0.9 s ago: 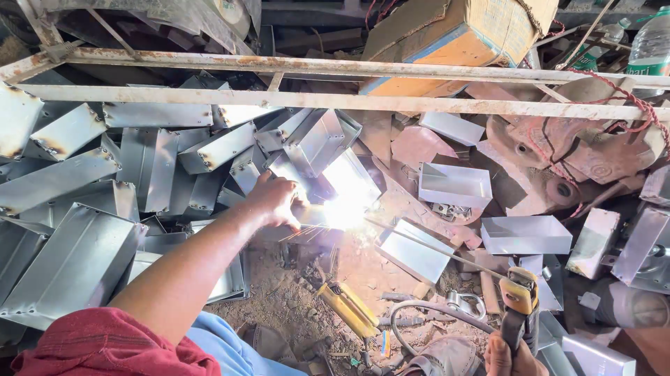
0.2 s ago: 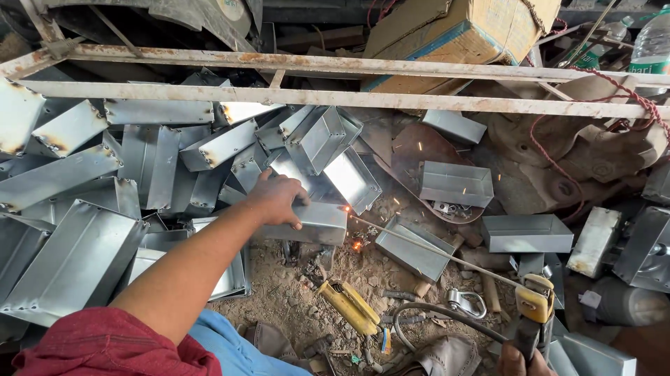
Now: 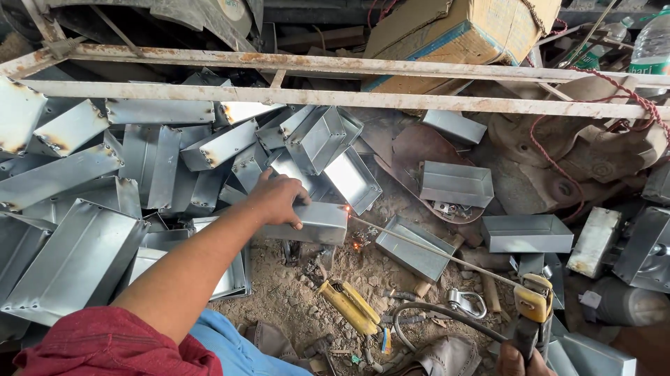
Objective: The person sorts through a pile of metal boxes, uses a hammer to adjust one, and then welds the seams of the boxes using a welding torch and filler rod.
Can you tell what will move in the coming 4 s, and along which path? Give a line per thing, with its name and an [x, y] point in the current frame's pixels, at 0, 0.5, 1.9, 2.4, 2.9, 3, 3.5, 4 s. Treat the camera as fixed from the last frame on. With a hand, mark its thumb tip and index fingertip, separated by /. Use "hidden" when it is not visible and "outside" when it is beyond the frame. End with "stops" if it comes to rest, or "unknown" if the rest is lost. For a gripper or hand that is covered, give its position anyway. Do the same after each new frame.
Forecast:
yellow and black welding electrode holder with rod: [532, 307] [529, 307] [539, 310] [562, 315] [556, 305] [554, 304] [534, 306] [543, 308]
right hand: [514, 343]/[508, 353] [513, 347]/[505, 354] [521, 351]/[513, 359] [530, 350]/[522, 362] [532, 346]/[522, 358] [531, 343]/[522, 359] [517, 344]/[509, 355] [522, 344]/[519, 356]

